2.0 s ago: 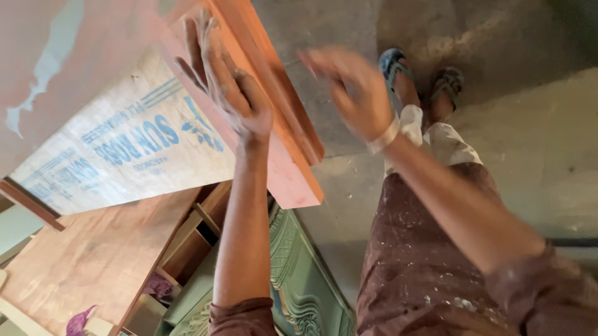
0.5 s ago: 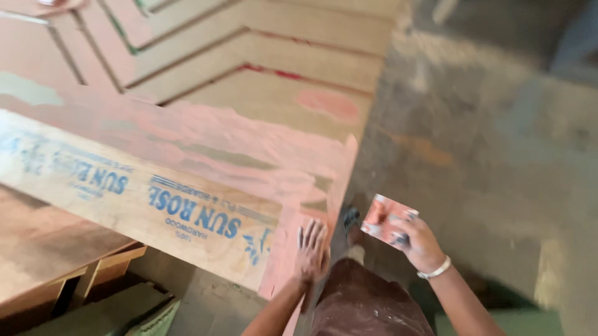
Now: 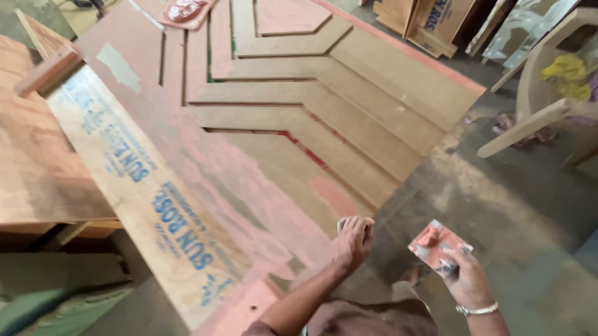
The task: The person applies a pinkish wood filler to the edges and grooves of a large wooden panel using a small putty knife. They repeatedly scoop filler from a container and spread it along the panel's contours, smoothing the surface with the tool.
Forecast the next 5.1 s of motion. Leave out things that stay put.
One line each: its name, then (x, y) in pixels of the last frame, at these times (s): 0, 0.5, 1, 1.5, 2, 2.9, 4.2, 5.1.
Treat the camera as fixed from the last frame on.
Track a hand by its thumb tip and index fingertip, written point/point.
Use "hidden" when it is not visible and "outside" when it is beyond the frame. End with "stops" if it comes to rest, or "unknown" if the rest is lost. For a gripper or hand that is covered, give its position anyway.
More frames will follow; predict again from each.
small flat putty scraper: (439, 246) (545, 111) (567, 34) outside outside outside outside outside
left hand: (372, 226)/(372, 222) (473, 158)/(477, 158) (530, 80)/(526, 84) (532, 18)/(526, 25) outside outside outside outside
right hand: (449, 247)/(442, 236) (556, 111)/(537, 101) (577, 27)/(556, 28) outside outside outside outside outside

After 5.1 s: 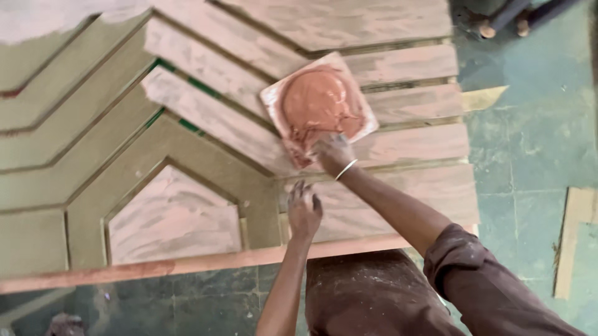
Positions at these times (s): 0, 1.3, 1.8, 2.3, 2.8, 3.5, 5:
small flat putty scraper: (316, 145) (549, 39) outside outside outside outside outside
left hand: (314, 197)/(311, 185) (472, 119)/(470, 107) (464, 11)/outside (448, 17)/(443, 3) outside outside outside
right hand: (319, 152)/(318, 149) (560, 40)/(548, 35) outside outside outside outside outside

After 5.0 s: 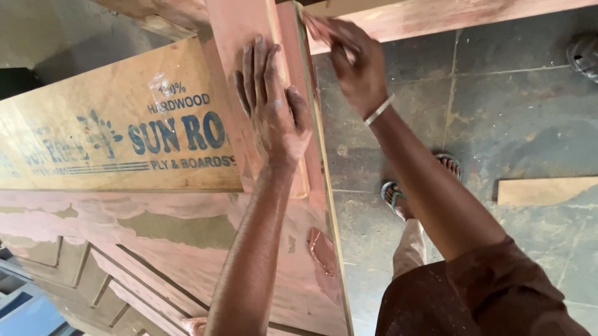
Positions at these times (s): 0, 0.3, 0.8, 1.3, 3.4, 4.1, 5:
small flat putty scraper: (320, 29) (311, 39) (310, 31) (318, 86) (320, 49) (337, 185) (333, 137)
left hand: (288, 90)/(274, 45) (287, 90)/(275, 44) (285, 89)/(274, 41) (282, 85)/(273, 40) (278, 82)/(271, 44) (276, 80)/(266, 52) (278, 80)/(277, 89)
right hand: (339, 46)/(324, 23) (338, 58)/(310, 33) (338, 48)/(314, 24) (343, 99)/(318, 78) (343, 58)/(320, 52) (349, 193)/(332, 171) (344, 164)/(332, 146)

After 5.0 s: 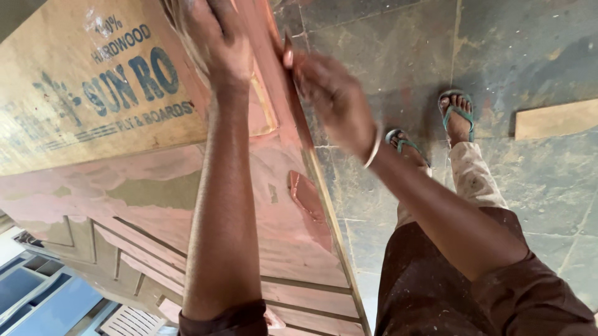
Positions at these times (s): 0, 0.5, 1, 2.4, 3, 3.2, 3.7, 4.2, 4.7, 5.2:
small flat putty scraper: (293, 60) (295, 61) (327, 168) (326, 100) (328, 141) (334, 184) (338, 214) (340, 202) (349, 244) (351, 239)
right hand: (312, 93)/(292, 70) (318, 79)/(292, 61) (342, 178)/(324, 168) (337, 112)/(323, 105) (338, 156)/(327, 151) (343, 188)/(333, 173) (358, 218)/(332, 208) (346, 206)/(336, 187) (367, 245)/(346, 239) (361, 234)/(350, 227)

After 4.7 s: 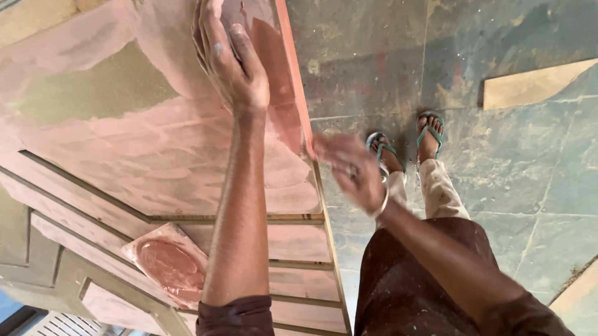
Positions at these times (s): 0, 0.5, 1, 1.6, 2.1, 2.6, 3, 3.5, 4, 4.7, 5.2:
small flat putty scraper: (320, 149) (324, 153) (331, 187) (230, 300) (198, 295) (165, 306) (137, 313) (157, 309) (163, 287) (161, 302) (154, 295)
left hand: (232, 28)/outside (233, 32)/(212, 2) (248, 50)/(235, 40) (228, 327)/(202, 333) (213, 314)/(193, 315) (215, 313)/(193, 312) (217, 296)/(196, 293) (203, 321)/(185, 320) (213, 305)/(202, 303) (203, 310)/(194, 310) (207, 308)/(191, 308)
right hand: (342, 153)/(318, 138) (335, 145)/(323, 136) (345, 193)/(325, 183) (236, 305)/(244, 304) (202, 297)/(197, 292) (163, 308)/(158, 304) (141, 312)/(126, 314) (174, 315)/(160, 306) (176, 289)/(186, 287) (173, 304)/(179, 298) (170, 299)/(174, 291)

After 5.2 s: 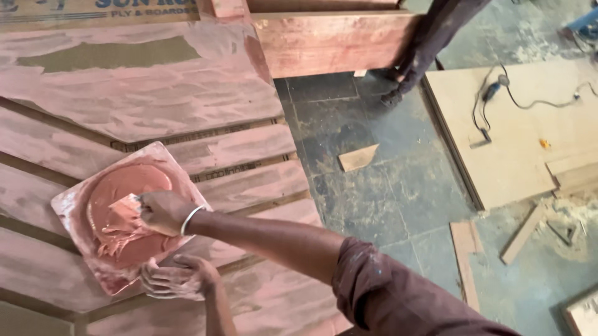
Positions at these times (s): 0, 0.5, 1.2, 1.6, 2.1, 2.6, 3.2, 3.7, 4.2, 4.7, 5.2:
small flat putty scraper: (129, 208) (157, 235) (168, 218) (149, 232) (154, 228) (139, 232) (172, 244) (290, 150) (274, 138) (167, 232) (187, 228)
left hand: (176, 257)/(153, 259) (134, 281)/(108, 274) (130, 286)/(105, 281) (127, 285)/(102, 278) (122, 286)/(97, 276) (122, 284)/(94, 275) (119, 283)/(93, 278) (260, 176)/(244, 163) (243, 189)/(230, 176) (171, 263)/(142, 263) (169, 263)/(142, 261)
right hand: (148, 213)/(149, 213) (146, 254)/(140, 242) (168, 239)/(160, 235) (143, 250)/(143, 249) (157, 233)/(152, 234) (145, 242)/(141, 246) (192, 241)/(181, 240) (300, 151)/(297, 146) (283, 143)/(280, 138) (174, 236)/(159, 232) (199, 216)/(188, 219)

